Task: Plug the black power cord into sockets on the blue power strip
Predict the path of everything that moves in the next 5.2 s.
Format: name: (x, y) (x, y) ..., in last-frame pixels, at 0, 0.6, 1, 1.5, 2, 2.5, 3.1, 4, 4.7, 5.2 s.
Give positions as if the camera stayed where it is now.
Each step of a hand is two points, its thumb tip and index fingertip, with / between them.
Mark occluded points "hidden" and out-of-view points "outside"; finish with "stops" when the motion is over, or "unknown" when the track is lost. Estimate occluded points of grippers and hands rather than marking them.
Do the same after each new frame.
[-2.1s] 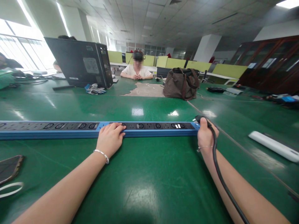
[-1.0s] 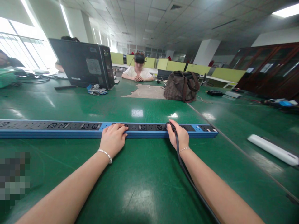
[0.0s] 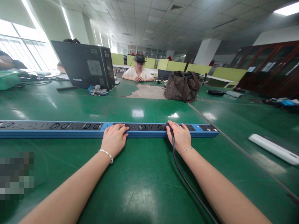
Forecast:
black power cord: (176, 163) (175, 163) (177, 164) (179, 164) (176, 163) (177, 163) (186, 163) (141, 162) (134, 163) (134, 163)
left hand: (126, 133)/(128, 129) (126, 133)/(128, 129) (126, 133)/(128, 129) (127, 135)/(128, 129) (127, 135)/(129, 129) (127, 133)/(129, 130) (128, 133)/(129, 130) (128, 133)/(128, 131) (128, 133)/(127, 131) (131, 136)/(135, 123)
right hand: (168, 127)/(167, 122) (168, 128)/(167, 122) (168, 127)/(168, 122) (169, 127)/(167, 122) (168, 127)/(168, 122) (167, 128)/(169, 123) (173, 124)/(173, 121) (132, 124)/(135, 121) (132, 127)/(135, 123) (135, 136)/(136, 122)

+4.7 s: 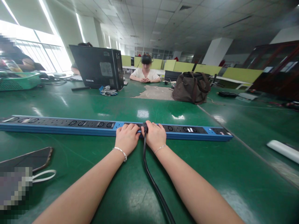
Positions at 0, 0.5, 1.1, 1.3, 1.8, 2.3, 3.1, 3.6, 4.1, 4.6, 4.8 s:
black power cord: (145, 163) (145, 162) (145, 165) (145, 165) (144, 164) (144, 163) (106, 164) stops
left hand: (139, 133)/(138, 131) (142, 136)/(146, 124) (147, 131)/(148, 126) (147, 132)/(148, 127) (147, 132)/(148, 127) (144, 129)/(147, 127) (114, 123)/(113, 116) (117, 125)/(119, 120) (120, 127)/(120, 122) stops
right hand: (143, 127)/(146, 123) (146, 136)/(147, 122) (156, 137)/(155, 126) stops

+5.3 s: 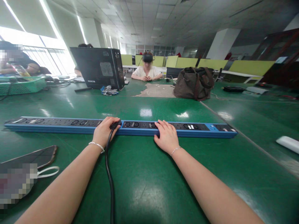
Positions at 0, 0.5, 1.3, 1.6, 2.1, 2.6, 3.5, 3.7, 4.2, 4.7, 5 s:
black power cord: (107, 163) (107, 163) (107, 163) (106, 163) (107, 163) (107, 163) (121, 159) (131, 158) (134, 160) stops
left hand: (119, 125)/(119, 121) (119, 126)/(119, 121) (119, 125)/(119, 121) (119, 126)/(119, 121) (119, 126)/(119, 121) (119, 125)/(119, 121) (138, 122)/(136, 115) (145, 123)/(145, 117) (145, 124)/(147, 119) (145, 126)/(146, 121) (146, 127)/(146, 122)

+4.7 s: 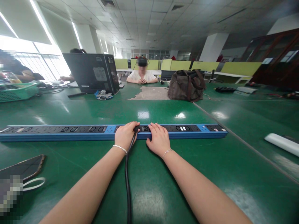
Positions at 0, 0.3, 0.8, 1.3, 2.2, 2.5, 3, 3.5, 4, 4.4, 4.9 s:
black power cord: (127, 164) (128, 163) (128, 163) (128, 164) (128, 163) (129, 163) (129, 162) (130, 163) (130, 164) (136, 161) (182, 159)
left hand: (138, 129)/(139, 125) (138, 130)/(139, 125) (133, 129)/(137, 124) (132, 133)/(132, 125) (133, 132)/(133, 126) (133, 133)/(133, 126) (133, 134)/(132, 126) (133, 134)/(132, 126) (133, 134)/(133, 126) (135, 134)/(133, 126) (136, 134)/(132, 126)
right hand: (149, 138)/(148, 126) (149, 137)/(148, 125) (134, 136)/(132, 128) (135, 134)/(134, 129) (136, 131)/(134, 124) (139, 130)/(134, 125) (139, 130)/(134, 125) (139, 129)/(134, 125) (138, 129)/(135, 124) (141, 122)/(139, 115) (173, 123)/(173, 118)

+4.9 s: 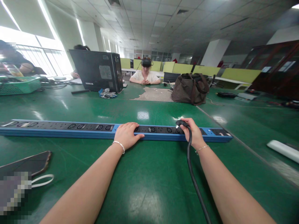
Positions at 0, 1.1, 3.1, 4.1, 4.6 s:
black power cord: (189, 162) (183, 167) (224, 172) (217, 173) (215, 171)
right hand: (180, 125)/(180, 120) (178, 131)/(176, 126) (208, 128)/(204, 125) (201, 130)/(201, 127) (201, 131)/(201, 127)

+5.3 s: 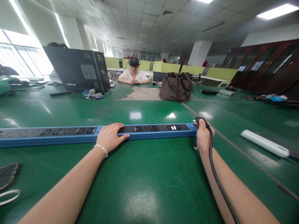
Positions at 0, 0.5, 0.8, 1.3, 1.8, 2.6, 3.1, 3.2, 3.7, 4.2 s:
black power cord: (212, 163) (210, 164) (208, 165) (208, 165) (206, 164) (208, 163) (205, 162) (204, 162) (200, 163) (200, 163)
right hand: (202, 120)/(199, 118) (194, 124)/(192, 122) (193, 126)/(192, 122) (192, 125)/(192, 122) (192, 126)/(193, 123) (196, 123)/(195, 122) unknown

